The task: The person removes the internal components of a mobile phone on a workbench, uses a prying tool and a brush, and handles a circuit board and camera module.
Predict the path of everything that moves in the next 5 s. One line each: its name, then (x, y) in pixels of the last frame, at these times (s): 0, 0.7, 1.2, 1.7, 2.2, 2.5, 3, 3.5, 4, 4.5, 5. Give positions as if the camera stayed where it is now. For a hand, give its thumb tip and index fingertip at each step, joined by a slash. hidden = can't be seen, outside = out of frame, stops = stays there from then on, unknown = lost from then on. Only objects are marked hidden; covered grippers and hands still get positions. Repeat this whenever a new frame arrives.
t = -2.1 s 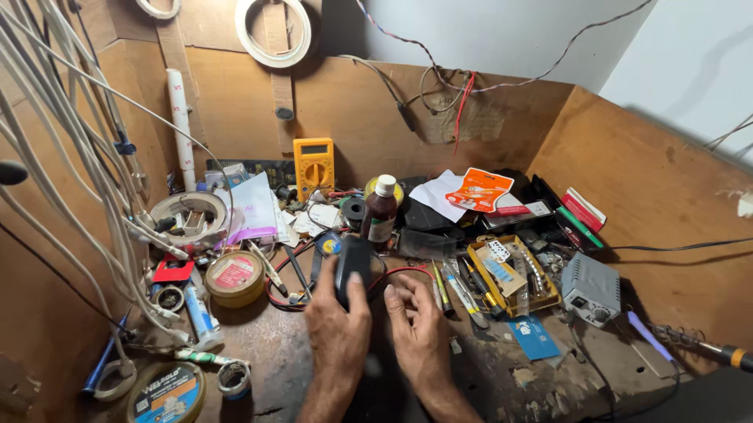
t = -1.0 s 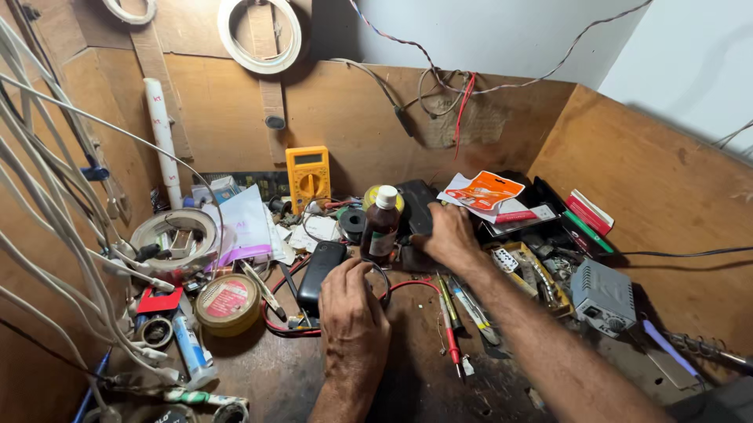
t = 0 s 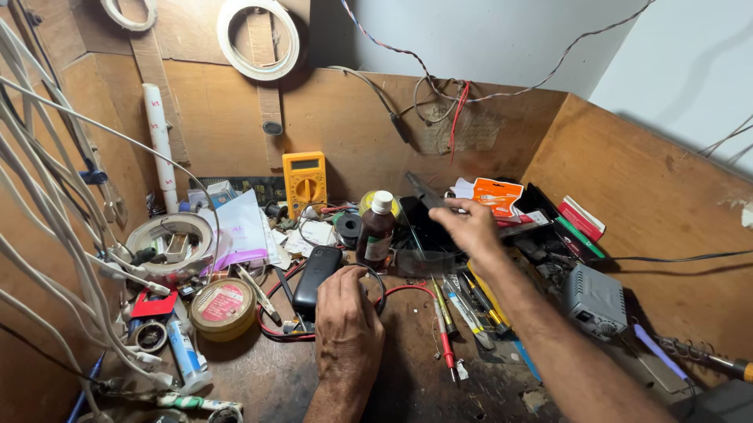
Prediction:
black phone case: (428, 196) (413, 222) stops
smartphone body with battery: hidden hidden hidden (448, 228) (454, 215) (480, 222) (411, 310) (393, 304) (383, 312) (386, 311) (389, 313)
light blue phone back cover: hidden hidden hidden hidden hidden hidden (414, 310) (398, 304) (428, 302) (445, 303) (456, 299)
left hand: (361, 296)/(359, 268) (359, 296)/(361, 272) (360, 296)/(362, 272) (359, 296)/(361, 273) (360, 296)/(365, 274) (387, 303)/(388, 286) (401, 295)/(423, 297) (389, 294)/(405, 293) (364, 293)/(399, 296) (352, 281)/(401, 285) (352, 283)/(405, 281)
right hand: (435, 214)/(444, 205) (453, 231)/(460, 231) (437, 243)/(454, 241) (436, 238)/(441, 231) (459, 205)/(462, 206) (499, 215)/(504, 225) (409, 361)/(428, 328) (415, 359)/(416, 329) (456, 354)/(443, 321) (495, 352)/(468, 328) (512, 353)/(489, 325)

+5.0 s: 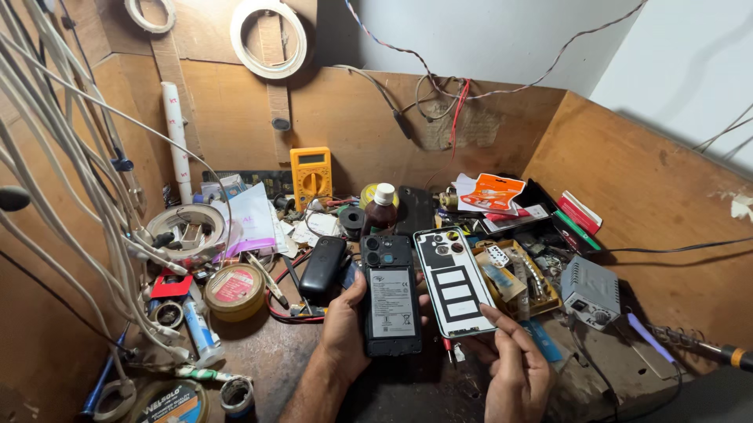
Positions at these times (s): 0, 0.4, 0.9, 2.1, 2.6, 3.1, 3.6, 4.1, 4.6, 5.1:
smartphone body with battery: (391, 295) (392, 294) (391, 294) (383, 299) (381, 300) (385, 302) (386, 303) (385, 304) (389, 311) (395, 316)
light blue phone back cover: (454, 283) (454, 281) (451, 281) (420, 292) (408, 296) (423, 300) (420, 304) (425, 222) (401, 237) (401, 237)
thin yellow-green prying tool: (440, 291) (440, 291) (440, 291) (440, 291) (440, 291) (440, 291) (440, 291) (440, 291) (437, 282) (457, 281)
black plastic camera and board cover: (387, 250) (387, 249) (386, 250) (377, 256) (374, 256) (376, 256) (378, 258) (376, 261) (382, 268) (389, 275)
left hand: (356, 267)/(406, 265) (357, 268)/(405, 271) (357, 267)/(405, 270) (406, 300)/(390, 277) (407, 303)/(389, 278) (343, 265)/(406, 272) (349, 266)/(410, 273) (357, 266)/(401, 273) (384, 285)/(394, 287) (390, 299)/(365, 259)
right hand: (507, 333)/(485, 308) (510, 329)/(488, 307) (509, 331)/(489, 307) (483, 342)/(464, 321) (479, 330)/(462, 313) (491, 322)/(479, 307) (488, 324)/(477, 310) (465, 228)/(464, 215) (438, 294)/(451, 288) (475, 292)/(467, 289)

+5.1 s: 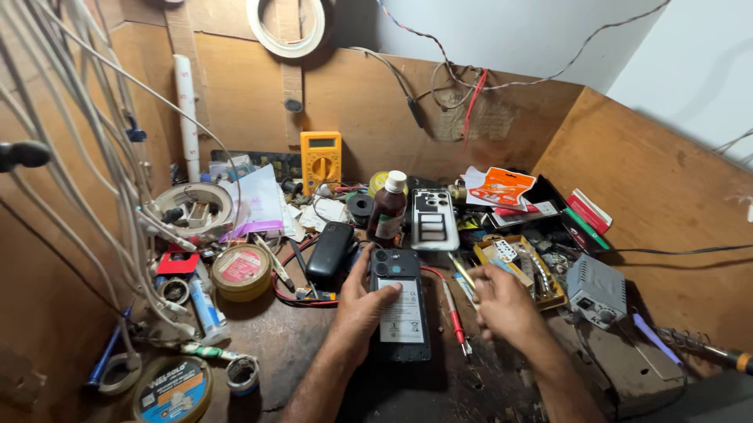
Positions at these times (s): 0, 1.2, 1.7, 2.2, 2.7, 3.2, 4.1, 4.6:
thin yellow-green prying tool: (462, 273) (421, 293) (434, 294) (421, 256) (439, 215) (470, 235) (417, 256) (429, 252)
black plastic camera and board cover: (395, 263) (396, 266) (396, 266) (393, 265) (399, 228) (433, 242) hidden hidden
left hand: (396, 287)/(372, 246) (393, 287)/(378, 245) (395, 284)/(382, 245) (396, 284)/(383, 241) (395, 281)/(381, 242) (392, 275)/(394, 254) (379, 266)/(390, 254) (389, 272)/(383, 256)
right hand: (478, 285)/(470, 282) (429, 306)/(422, 284) (436, 303)/(433, 288) (416, 263)/(424, 274) (419, 227)/(422, 229) (450, 248)/(456, 249) (397, 268)/(409, 269) (408, 264)/(419, 267)

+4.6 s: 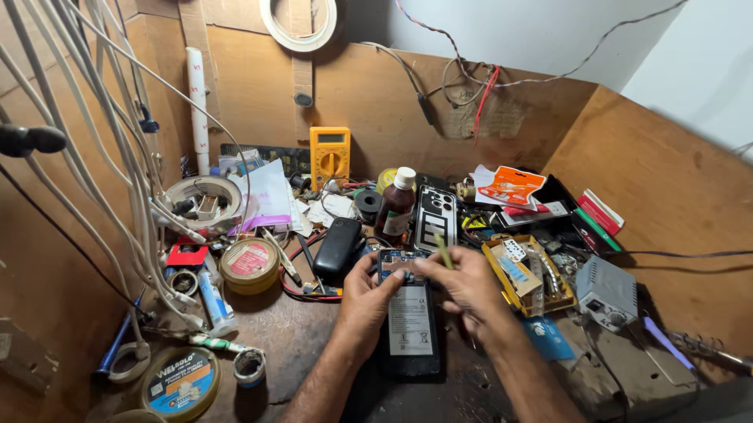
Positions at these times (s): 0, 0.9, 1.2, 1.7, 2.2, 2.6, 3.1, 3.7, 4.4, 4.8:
thin yellow-green prying tool: (444, 250) (434, 260) (434, 261) (441, 280) (431, 286) (427, 290) (414, 295) (446, 258) (433, 259) (427, 258)
left hand: (401, 269)/(395, 254) (395, 266)/(388, 249) (394, 265)/(386, 248) (398, 272)/(382, 242) (397, 278)/(381, 243) (391, 272)/(382, 243) (388, 267)/(383, 244) (393, 268)/(380, 243) (394, 272)/(383, 247) (394, 269)/(383, 248)
right hand: (421, 263)/(432, 266) (409, 268)/(419, 271) (410, 267)/(420, 270) (430, 284)/(427, 270) (425, 292)/(427, 275) (422, 295)/(419, 274) (425, 307)/(413, 277) (425, 261)/(434, 258) (410, 272)/(424, 263) (401, 268)/(418, 264)

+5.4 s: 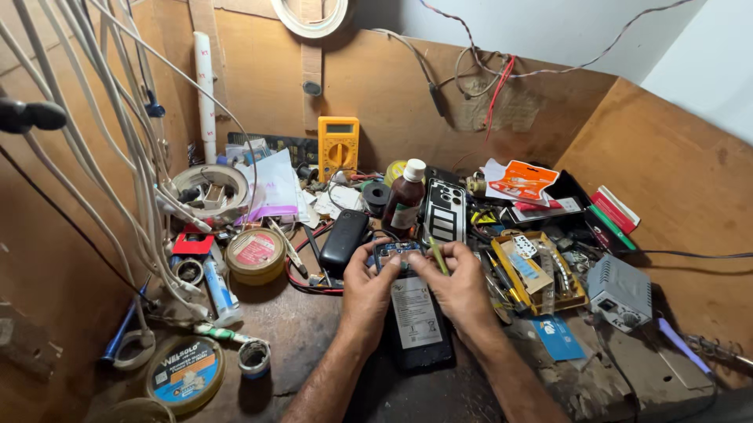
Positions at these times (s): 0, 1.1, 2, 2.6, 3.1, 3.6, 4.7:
smartphone body with battery: (413, 305) (414, 307) (408, 294) (407, 289) (407, 290) (407, 282) (393, 264)
thin yellow-green prying tool: (439, 256) (447, 242) (442, 252) (442, 265) (479, 258) (459, 290) (484, 291)
left hand: (396, 259)/(391, 242) (396, 259)/(396, 245) (385, 248)/(390, 239) (391, 249)/(397, 241) (391, 252)/(394, 242) (389, 246)/(390, 235) (386, 307)/(372, 234)
right hand: (414, 257)/(425, 257) (426, 254)/(428, 259) (423, 263)/(424, 272) (428, 276)/(429, 285) (483, 270)/(491, 272) (441, 291)/(445, 300) (455, 283)/(462, 290)

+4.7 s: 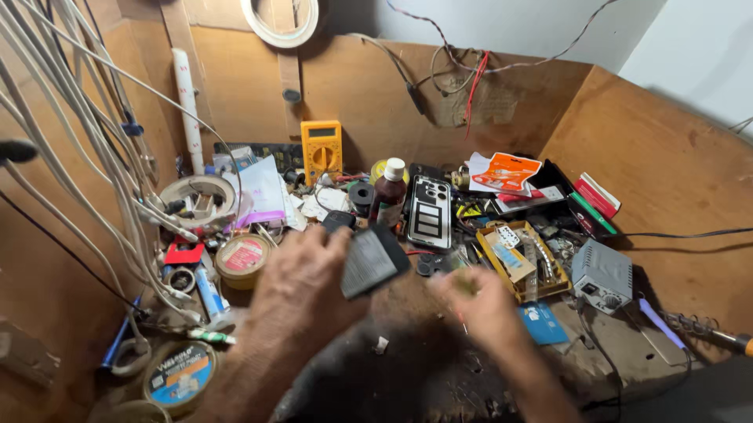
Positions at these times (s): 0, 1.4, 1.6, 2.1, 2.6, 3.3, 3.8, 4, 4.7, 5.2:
smartphone body with battery: (367, 262) (374, 315) (376, 314) (379, 313) (376, 314) (377, 314) (376, 313) (375, 314) (382, 308) (382, 309)
thin yellow-green prying tool: (462, 282) (419, 306) (417, 306) (415, 306) (414, 309) (414, 309) (413, 313) (413, 312) (436, 307) (434, 308)
left hand: (362, 304)/(345, 234) (395, 338)/(351, 280) (397, 339)/(352, 280) (396, 338)/(352, 281) (396, 338)/(352, 282) (396, 338)/(352, 281) (396, 338)/(352, 280) (395, 339)/(353, 283) (401, 334)/(356, 267) (403, 336)/(356, 269)
right hand: (434, 276)/(441, 283) (428, 312)/(424, 299) (423, 311)/(421, 300) (420, 308)/(422, 304) (417, 313)/(414, 306) (423, 315)/(417, 307) (416, 316)/(412, 312) (414, 315)/(413, 308) (437, 315)/(438, 296) (428, 311)/(435, 296)

